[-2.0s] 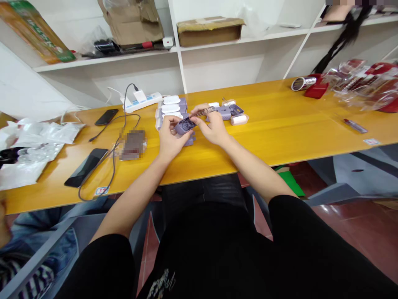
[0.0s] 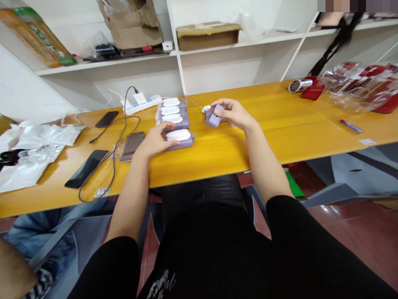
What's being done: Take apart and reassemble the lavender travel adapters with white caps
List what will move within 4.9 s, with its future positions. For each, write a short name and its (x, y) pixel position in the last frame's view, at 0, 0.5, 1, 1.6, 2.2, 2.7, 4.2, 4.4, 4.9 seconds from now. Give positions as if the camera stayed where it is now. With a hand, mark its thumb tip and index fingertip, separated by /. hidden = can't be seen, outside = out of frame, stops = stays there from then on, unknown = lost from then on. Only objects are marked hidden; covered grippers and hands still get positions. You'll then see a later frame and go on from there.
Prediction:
lavender insert with metal spring: (214, 115) (219, 135) (219, 135) (205, 136) (201, 136) stops
left hand: (181, 143)/(175, 128) (178, 146)/(175, 132) (178, 146)/(175, 132) (183, 147)/(179, 132) (185, 149)/(178, 127) (186, 150)/(181, 134) (188, 151)/(185, 135) stops
right hand: (212, 112)/(211, 108) (211, 133)/(211, 129) (222, 144)/(209, 128) (206, 149)/(196, 130) (200, 148)/(195, 132) (201, 147)/(196, 131) (199, 149)/(196, 133) (199, 148)/(194, 133) (198, 149)/(192, 133)

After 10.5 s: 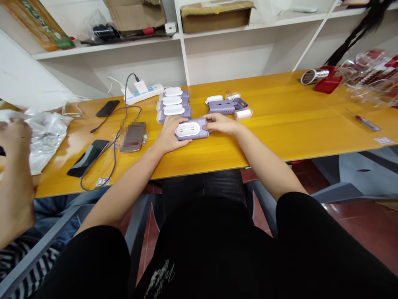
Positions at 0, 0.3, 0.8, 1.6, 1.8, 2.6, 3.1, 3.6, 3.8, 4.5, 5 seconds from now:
lavender adapter shell with white oval top: (191, 130) (192, 130) (191, 130) (191, 133) (191, 133) (193, 141) (189, 148) (190, 136) stops
small white cap piece: (243, 114) (243, 114) (243, 114) (243, 114) (241, 114) (235, 117) (219, 122) (220, 122) (222, 121) (221, 118) (229, 126)
clear plastic cover: hidden hidden hidden hidden hidden (235, 119) (220, 124) (220, 124) (222, 124) (221, 121) (230, 128)
left hand: (190, 141)/(188, 121) (190, 141)/(189, 121) (190, 141)/(188, 122) (190, 142)/(187, 120) (183, 134)/(181, 119) (185, 130)/(185, 137) (189, 128)/(195, 136) (177, 118)/(173, 127) (179, 120)/(180, 122) (183, 128)/(183, 124) (187, 148)/(185, 125)
right hand: (201, 130)/(200, 125) (204, 130)/(197, 125) (202, 130)/(196, 122) (201, 128)/(199, 125) (216, 107)/(216, 110) (231, 123)/(236, 121) (219, 128)/(216, 121) (217, 128)/(217, 121) (217, 130)/(221, 118) (216, 126)/(220, 116) (225, 126)/(226, 123)

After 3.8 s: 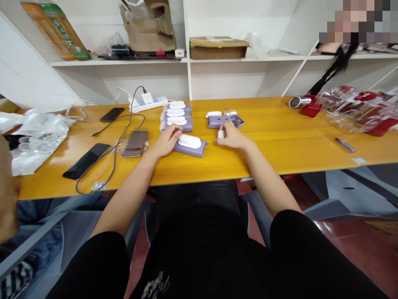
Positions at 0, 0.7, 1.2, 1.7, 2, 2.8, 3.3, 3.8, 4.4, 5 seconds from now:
lavender adapter shell with white oval top: (190, 145) (189, 146) (189, 146) (188, 146) (188, 146) (187, 136) (187, 131) (187, 133) (190, 134) (191, 135)
small white cap piece: (221, 135) (220, 131) (227, 139) (225, 137) (226, 133) (212, 137) (213, 130) (209, 133) stops
clear plastic cover: (220, 137) (219, 134) (227, 141) (225, 141) (226, 140) hidden hidden hidden hidden hidden
left hand: (182, 130)/(182, 133) (185, 138)/(184, 134) (186, 157)/(185, 136) (186, 155)/(185, 136) (187, 154)/(185, 136) (189, 149)/(181, 128) (190, 145)/(179, 123) (190, 148)/(180, 124) stops
right hand: (216, 142)/(220, 132) (215, 139)/(219, 130) (223, 139)/(223, 136) (223, 139)/(223, 135) (218, 138)/(225, 132) (209, 130)/(213, 126) (211, 127)/(210, 121) (208, 131)/(206, 127) (207, 132)/(206, 129) (207, 132)/(205, 131)

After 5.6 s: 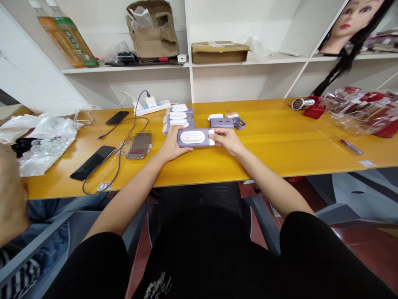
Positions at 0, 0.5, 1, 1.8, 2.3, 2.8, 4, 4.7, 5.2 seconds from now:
lavender adapter shell with white oval top: (193, 138) (194, 138) (194, 138) (194, 137) (194, 137) (194, 138) (194, 139) (193, 138) (191, 147)
small white cap piece: (211, 137) (212, 137) (212, 138) (212, 136) (212, 136) (212, 138) (212, 138) (210, 137) (207, 148)
left hand: (192, 150)/(185, 128) (192, 150)/(185, 129) (193, 150)/(186, 129) (193, 149)/(185, 128) (194, 149)/(185, 128) (193, 150)/(186, 129) (189, 149)/(186, 130) (190, 150)/(185, 130) (188, 158)/(184, 140)
right hand: (207, 136)/(207, 133) (207, 136)/(207, 131) (207, 137)/(207, 132) (207, 134)/(207, 131) (208, 135)/(206, 131) (208, 135)/(206, 133) (207, 134)/(207, 133) (203, 136)/(204, 133) (223, 139)/(227, 138)

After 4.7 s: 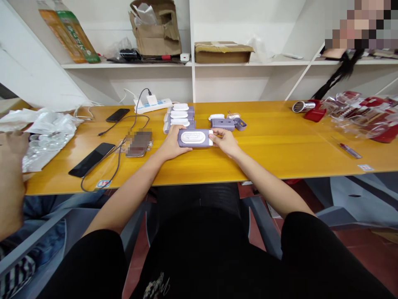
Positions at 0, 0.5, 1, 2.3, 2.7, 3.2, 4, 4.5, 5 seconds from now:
lavender adapter shell with white oval top: (193, 138) (191, 147) (192, 144) (195, 145) (196, 145) (191, 151) (202, 142) (202, 137) (204, 129)
small white cap piece: (211, 137) (207, 148) (208, 145) (211, 144) (211, 145) hidden hidden hidden hidden
clear plastic cover: hidden (226, 141) (218, 143) (213, 144) (211, 146) (204, 141) hidden hidden hidden
left hand: (190, 150)/(186, 129) (188, 158)/(185, 140) (190, 156)/(186, 138) (192, 156)/(189, 139) (194, 157)/(191, 140) (186, 143)/(188, 133) (197, 154)/(195, 138) (197, 149)/(193, 142) (193, 144)/(193, 139)
right hand: (204, 136)/(205, 133) (223, 139)/(228, 138) (215, 139)/(211, 132) (210, 156)/(211, 140) (209, 157)/(207, 139) (207, 149)/(203, 132) (206, 149)/(208, 137) (208, 149)/(204, 133) (211, 139)/(205, 127)

